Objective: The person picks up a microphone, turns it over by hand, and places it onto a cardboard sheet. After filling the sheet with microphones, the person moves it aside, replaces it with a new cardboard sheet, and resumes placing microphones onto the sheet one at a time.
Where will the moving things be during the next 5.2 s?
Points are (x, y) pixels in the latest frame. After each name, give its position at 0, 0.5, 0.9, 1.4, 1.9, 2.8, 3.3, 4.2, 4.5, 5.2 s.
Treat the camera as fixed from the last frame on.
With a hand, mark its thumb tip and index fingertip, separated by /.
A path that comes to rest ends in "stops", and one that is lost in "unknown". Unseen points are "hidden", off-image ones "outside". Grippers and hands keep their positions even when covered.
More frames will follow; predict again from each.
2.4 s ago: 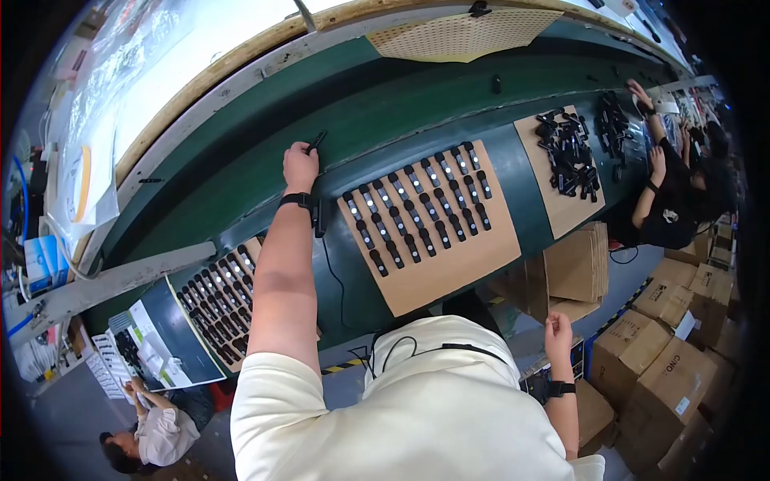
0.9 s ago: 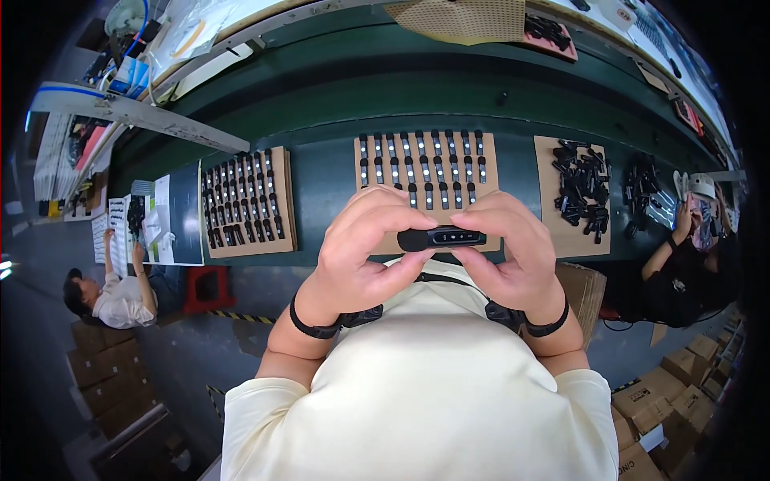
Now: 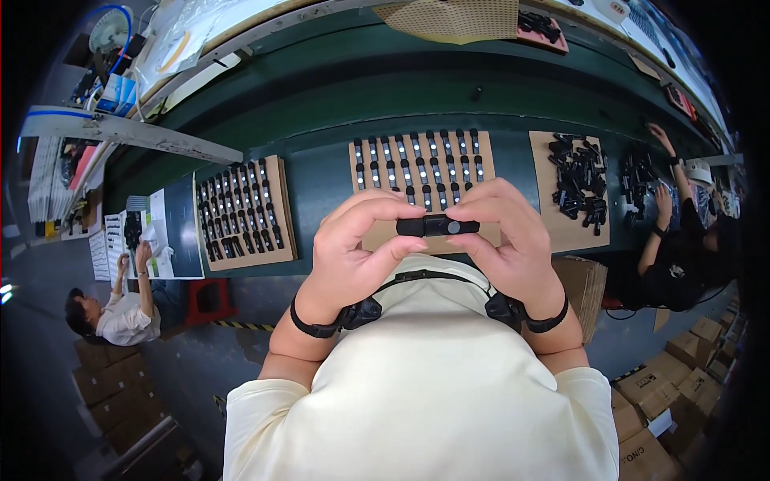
small black microphone: (438, 226) (486, 163) (486, 196) (485, 192) stops
small black microphone: (478, 93) (478, 93) (478, 93) (478, 93) (478, 93) (400, 113) (507, 114) (373, 237) (324, 242) (329, 245)
left hand: (424, 244)/(414, 212) (386, 202)/(383, 181) (363, 209)/(364, 197) (375, 208)/(374, 198) (396, 203)/(395, 193) (370, 274)/(364, 267) (420, 218)/(414, 209) (396, 251)/(399, 224) (373, 249)/(375, 224) (369, 253)/(369, 230)
right hand: (451, 242)/(452, 209) (482, 188)/(484, 176) (481, 211)/(489, 210) (476, 207)/(486, 205) (504, 174)/(505, 162) (401, 123)/(392, 115) (491, 140)/(489, 132) (416, 246)/(416, 224) (393, 251)/(391, 230) (391, 255)/(385, 233)

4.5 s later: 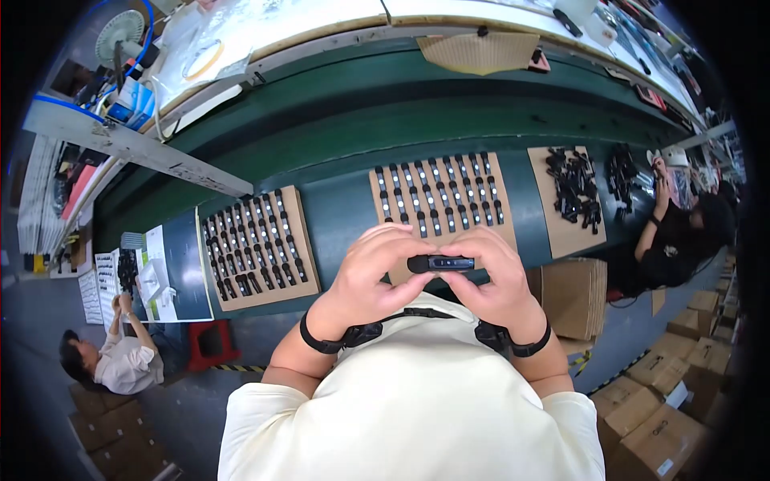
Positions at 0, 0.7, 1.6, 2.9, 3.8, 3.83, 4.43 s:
small black microphone: (440, 263) (438, 265) (420, 265) (386, 220) (393, 250) (394, 250) (401, 253)
left hand: (423, 273)/(428, 248) (424, 276)/(429, 254) (425, 281)/(428, 258) (415, 248)/(412, 226) (391, 272)/(386, 274) (391, 272)/(386, 274) (388, 265)/(385, 265)
right hand: (445, 272)/(448, 251) (446, 275)/(448, 254) (444, 280)/(444, 256) (435, 258)/(434, 242) (397, 268)/(408, 262) (397, 268)/(408, 262) (417, 265)/(429, 261)

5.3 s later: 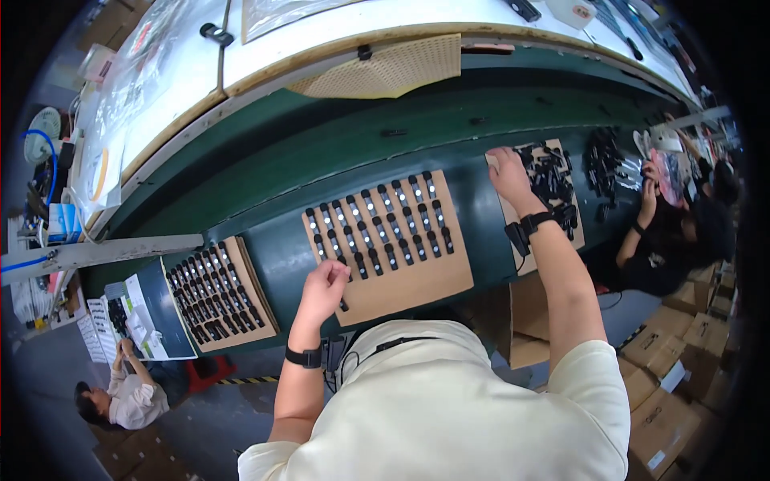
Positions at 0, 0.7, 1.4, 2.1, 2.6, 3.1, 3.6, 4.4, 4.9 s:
small black microphone: (395, 132) (395, 132) (403, 211) (311, 390) (280, 417) (336, 318) (364, 285) (346, 296) (346, 296)
small black microphone: (467, 123) (399, 138) (443, 198) (412, 356) (381, 385) (374, 306) (376, 300) (379, 293) (340, 353)
left hand: (345, 270)/(344, 273) (370, 314)/(367, 316) (382, 280)/(373, 267) (356, 342)/(351, 326) (336, 357)/(325, 333) (340, 288)/(336, 270) (346, 288)/(345, 287) (354, 294)/(356, 284) (338, 352)/(335, 334)
right hand: (492, 167)/(490, 154) (403, 143)/(398, 133) (419, 213)/(409, 196) (384, 339)/(380, 319) (360, 357)/(356, 345) (369, 306)/(375, 293) (372, 284)/(383, 275) (383, 298)/(384, 277) (366, 352)/(362, 333)

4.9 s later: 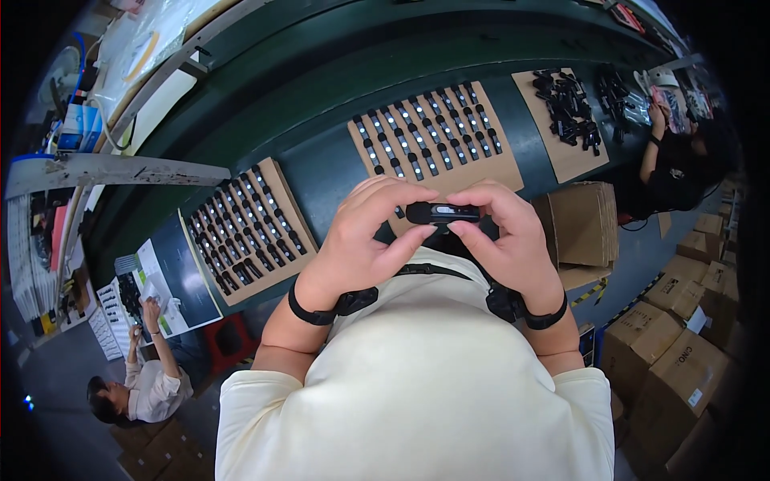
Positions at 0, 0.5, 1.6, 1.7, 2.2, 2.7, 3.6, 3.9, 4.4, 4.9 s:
small black microphone: (443, 213) (499, 251) (525, 268) (554, 294) (524, 262) (460, 198) (429, 188) stops
left hand: (427, 230)/(430, 199) (431, 232)/(438, 207) (441, 235)/(439, 208) (437, 236)/(434, 206) (434, 234)/(433, 205) (421, 199)/(418, 175) (368, 210)/(364, 204) (376, 200)/(371, 195) (340, 205)/(337, 204) (362, 247)/(359, 247)
right hand: (457, 227)/(454, 200) (455, 229)/(462, 204) (465, 232)/(465, 208) (465, 233)/(465, 210) (465, 237)/(472, 207) (450, 199)/(451, 181) (430, 202)/(438, 195) (448, 198)/(453, 190) (511, 126)/(510, 126) (422, 75)/(419, 73)

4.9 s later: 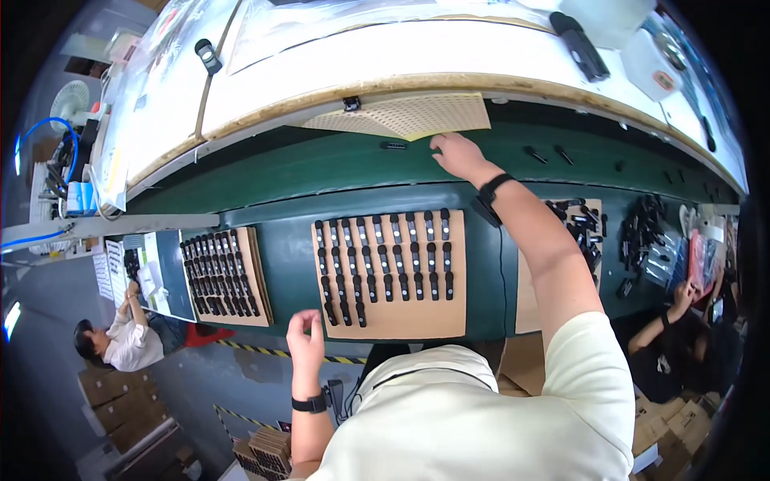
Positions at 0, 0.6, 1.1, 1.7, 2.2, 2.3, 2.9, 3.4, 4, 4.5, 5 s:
small black microphone: (393, 146) (389, 160) (427, 266) (427, 271) (438, 267) (435, 268) (414, 284) (416, 318) outside outside (150, 476)
small black microphone: (564, 155) (564, 155) (564, 155) (568, 174) (607, 224) (606, 220) (611, 222) (611, 222) hidden hidden hidden
small black microphone: (535, 155) (535, 155) (535, 155) (535, 155) (535, 155) (535, 155) (528, 152) (525, 310) (347, 439) (309, 463) (261, 441)
left hand: (314, 318)/(314, 315) (325, 323)/(322, 318) (400, 289)/(397, 273) (389, 292)/(386, 278) (396, 288)/(395, 275) (396, 288)/(394, 274) (381, 300)/(380, 287) (387, 307)/(387, 292) (334, 379)/(334, 367) (318, 392)/(320, 368) (323, 356)/(321, 341)
right hand: (440, 155)/(439, 150) (392, 176)/(391, 170) (454, 222)/(453, 209) (563, 181)/(567, 176) (605, 231)/(611, 229) (603, 223)/(609, 219) (495, 162)/(499, 152) (495, 282)/(495, 265) (356, 389)/(360, 380) (347, 395)/(346, 390) (353, 365)/(347, 358)

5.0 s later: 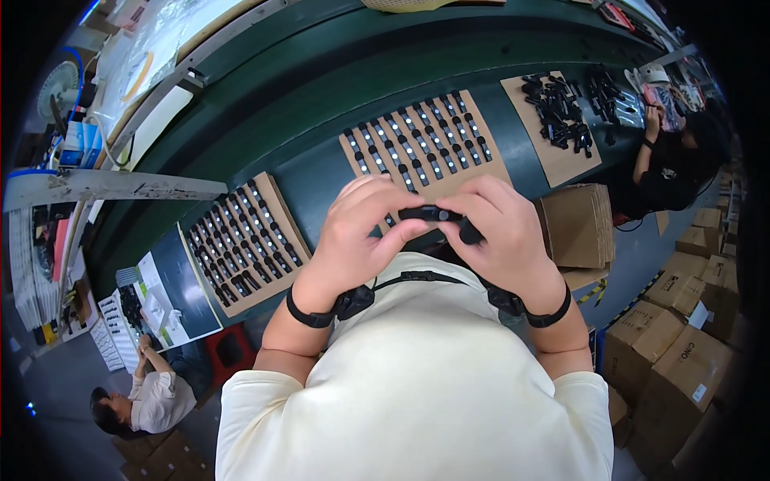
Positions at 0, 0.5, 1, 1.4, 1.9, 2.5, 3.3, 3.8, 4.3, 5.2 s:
small black microphone: (431, 214) (440, 201) (434, 197) stops
small black microphone: (470, 231) (451, 205) (446, 199) (434, 199) (434, 216) (432, 229) (437, 242) (442, 248) (448, 251) (443, 246)
left hand: (419, 224)/(415, 201) (358, 204)/(355, 195) (354, 203)/(352, 195) (413, 221)/(415, 199) (421, 241)/(420, 212) (422, 245)/(430, 217) (417, 241)/(428, 226) (424, 249)/(430, 229) unknown
right hand: (451, 223)/(450, 203) (441, 215)/(449, 207) (444, 209)/(450, 201) (440, 220)/(437, 192) (447, 247)/(448, 210) (444, 241)/(452, 213) (445, 244)/(453, 219) (445, 251)/(457, 222) (442, 262)/(459, 225) (445, 249)/(458, 232)

